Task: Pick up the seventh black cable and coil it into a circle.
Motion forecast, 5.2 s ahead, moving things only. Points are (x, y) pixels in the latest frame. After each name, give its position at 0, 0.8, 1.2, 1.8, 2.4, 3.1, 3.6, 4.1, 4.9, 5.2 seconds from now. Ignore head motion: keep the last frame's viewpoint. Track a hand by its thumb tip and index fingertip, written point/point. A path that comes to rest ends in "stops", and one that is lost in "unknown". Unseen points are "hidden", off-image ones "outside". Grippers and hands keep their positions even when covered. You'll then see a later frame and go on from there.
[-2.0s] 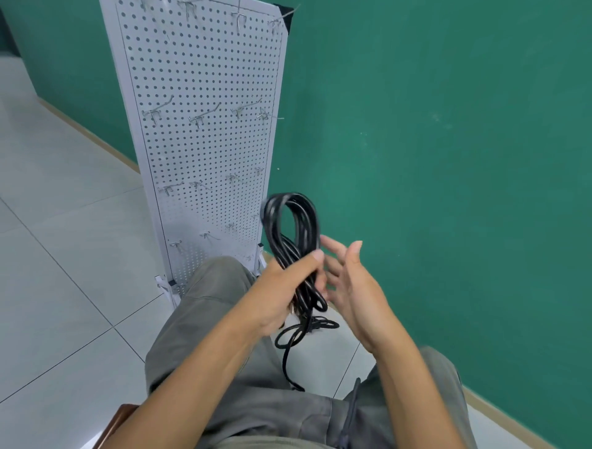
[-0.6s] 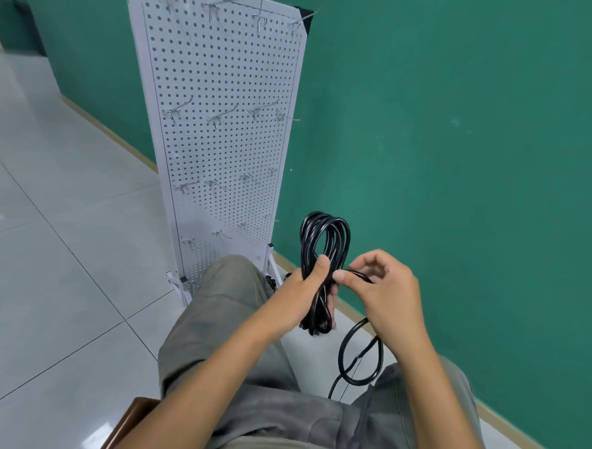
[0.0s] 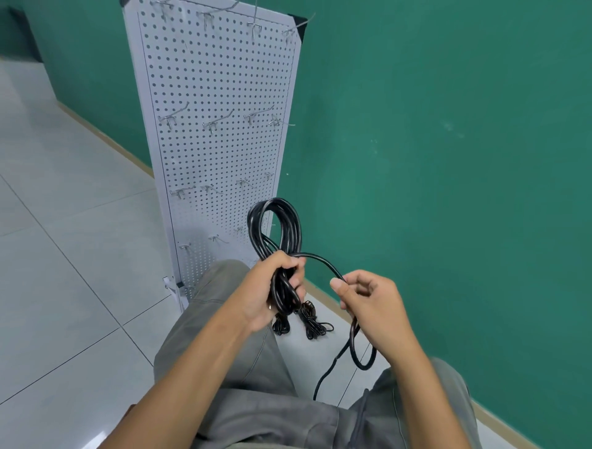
thick black power cable: (279, 257) (312, 276) (322, 280) (317, 284) (309, 274) (292, 260) (287, 249) (192, 216) (280, 238) (290, 246)
left hand: (304, 265)/(299, 269) (338, 272)/(344, 286) (355, 287)/(356, 278) (347, 287)/(350, 281) (341, 273)/(345, 278) (326, 257)/(327, 258) (323, 262)/(315, 253) (234, 213)/(227, 209) (308, 244)/(312, 238) (319, 253)/(322, 249)
right hand: (332, 280)/(338, 293) (352, 253)/(343, 257) (346, 253)/(338, 248) (337, 275)/(337, 271) (363, 257)/(360, 260) (336, 273)/(336, 267) (332, 274)/(327, 277) (293, 329)/(298, 320) (317, 267)/(307, 261) (314, 267)/(310, 274)

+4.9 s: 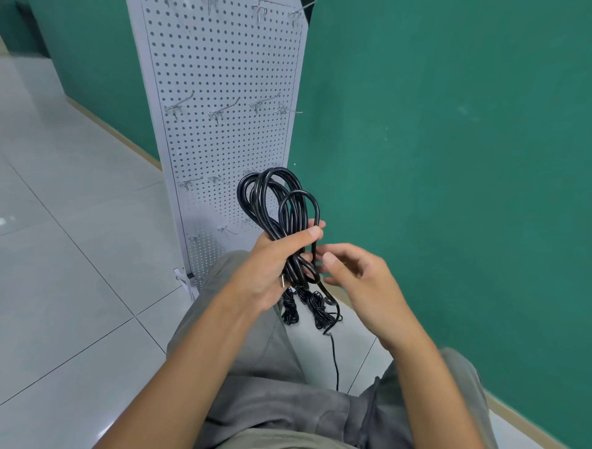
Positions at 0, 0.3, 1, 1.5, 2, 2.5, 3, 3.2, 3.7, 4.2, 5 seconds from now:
thick black power cable: (289, 227) (299, 235) (325, 262) (305, 242) (206, 214) (274, 240) (317, 259) (321, 260) (289, 240) (339, 273) (344, 296)
left hand: (318, 233)/(322, 226) (328, 241)/(332, 237) (354, 273)/(363, 264) (332, 235)/(327, 257) (227, 198)/(234, 213) (294, 232)/(297, 255) (334, 241)/(347, 264) (346, 255)/(357, 270) (314, 245)/(323, 238) (363, 299)/(359, 291) (375, 320)/(364, 324)
right hand: (326, 256)/(317, 249) (324, 256)/(320, 263) (357, 241)/(351, 239) (343, 245)/(324, 243) (297, 298)/(299, 322) (315, 275)/(309, 268) (327, 267)/(352, 258) (342, 264)/(347, 250) (352, 268)/(350, 275) (389, 232)/(373, 244) (350, 261)/(348, 234)

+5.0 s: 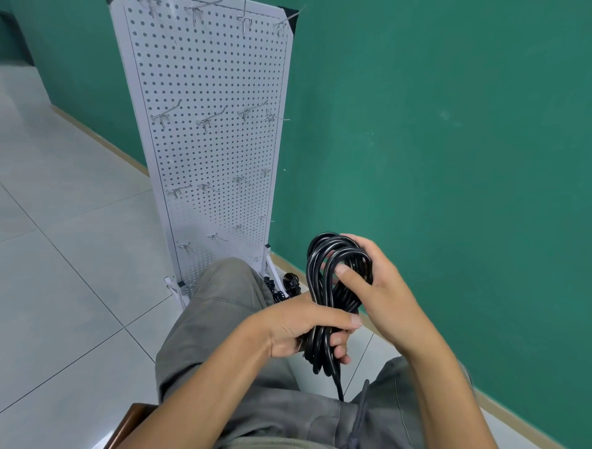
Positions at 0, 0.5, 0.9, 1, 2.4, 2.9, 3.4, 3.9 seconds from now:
thick black power cable: (331, 301) (326, 307) (343, 307) (344, 306) (357, 305) (352, 296) (246, 223) (207, 223)
left hand: (362, 323)/(351, 327) (364, 332)/(347, 343) (371, 322)/(374, 319) (372, 322)/(376, 306) (386, 330)/(379, 332) (380, 309)/(383, 322) (265, 206)/(272, 218) (226, 212)/(236, 224)
right hand: (336, 265)/(335, 239) (334, 260)/(325, 243) (355, 244)/(350, 238) (359, 243)/(352, 242) (393, 219)/(370, 225) (380, 218)/(349, 212) (301, 257)/(263, 287) (277, 287)/(262, 294)

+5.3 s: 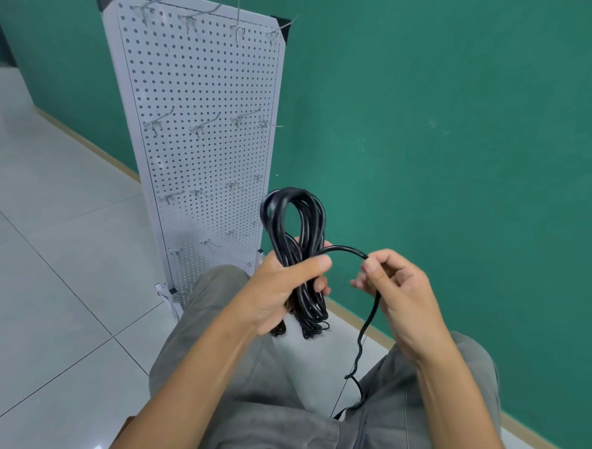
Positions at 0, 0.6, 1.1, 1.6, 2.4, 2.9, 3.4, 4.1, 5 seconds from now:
thick black power cable: (302, 256) (339, 290) (332, 293) (268, 240) (227, 236) (299, 254) (316, 268) (304, 261) (306, 262)
left hand: (330, 264)/(331, 257) (367, 294)/(362, 297) (356, 297)/(351, 307) (291, 228)/(293, 242) (248, 224)/(257, 240) (317, 236)/(325, 256) (336, 248)/(342, 275) (322, 263)/(337, 266) (331, 267)/(331, 275)
right hand: (364, 261)/(360, 272) (354, 227)/(350, 244) (351, 224)/(331, 238) (330, 250)/(286, 262) (299, 292)/(285, 279) (321, 272)/(345, 251) (334, 266)/(357, 262) (367, 255)/(355, 261) (317, 193)/(316, 195)

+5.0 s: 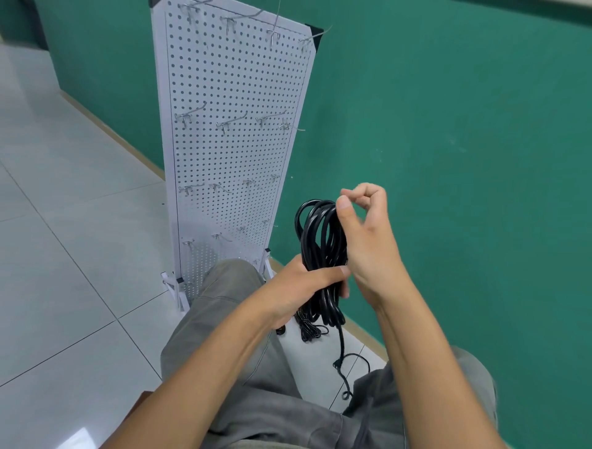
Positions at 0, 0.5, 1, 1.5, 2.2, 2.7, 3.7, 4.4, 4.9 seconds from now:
thick black power cable: (326, 261) (283, 233) (222, 214) (278, 230) (324, 260) (304, 240) (338, 279) (280, 240) (251, 231)
left hand: (348, 268)/(347, 277) (307, 224)/(308, 237) (241, 200)/(244, 211) (295, 226)/(294, 246) (344, 249)/(352, 268) (326, 248)/(332, 243) (364, 291)/(366, 292) (304, 230)/(299, 242) (273, 220)/(272, 239)
right hand: (343, 196)/(343, 198) (341, 244)/(303, 254) (288, 300)/(288, 315) (318, 274)/(311, 292) (341, 258)/(354, 262) (357, 267)/(354, 276) (367, 217)/(353, 236) (356, 259)/(299, 273) (298, 314)/(311, 321)

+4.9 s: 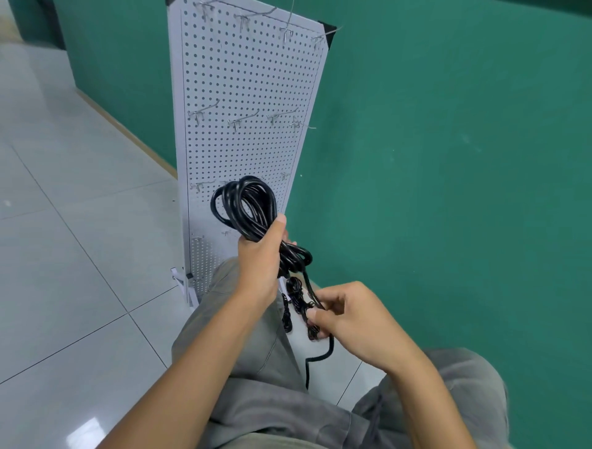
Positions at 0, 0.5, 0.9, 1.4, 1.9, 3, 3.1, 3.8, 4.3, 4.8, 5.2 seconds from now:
thick black power cable: (263, 227) (304, 241) (323, 256) (329, 252) (343, 258) (356, 277) (354, 278) (324, 247) (272, 238) (254, 239) (308, 250)
left hand: (284, 217)/(282, 236) (320, 231)/(319, 251) (337, 243)/(336, 263) (344, 231)/(353, 257) (361, 245)/(378, 265) (376, 273)/(384, 277) (375, 273)/(382, 282) (352, 235)/(346, 252) (283, 215)/(287, 230) (268, 222)/(275, 237) (324, 236)/(328, 253)
right hand: (308, 311)/(321, 318) (342, 270)/(348, 266) (336, 275)/(357, 270) (355, 264)/(350, 262) (349, 254)/(369, 251) (403, 209)/(371, 218) (395, 210)/(373, 223) (378, 228)/(324, 233) (325, 274)/(318, 309) (333, 294)/(339, 312) (352, 246)/(338, 255)

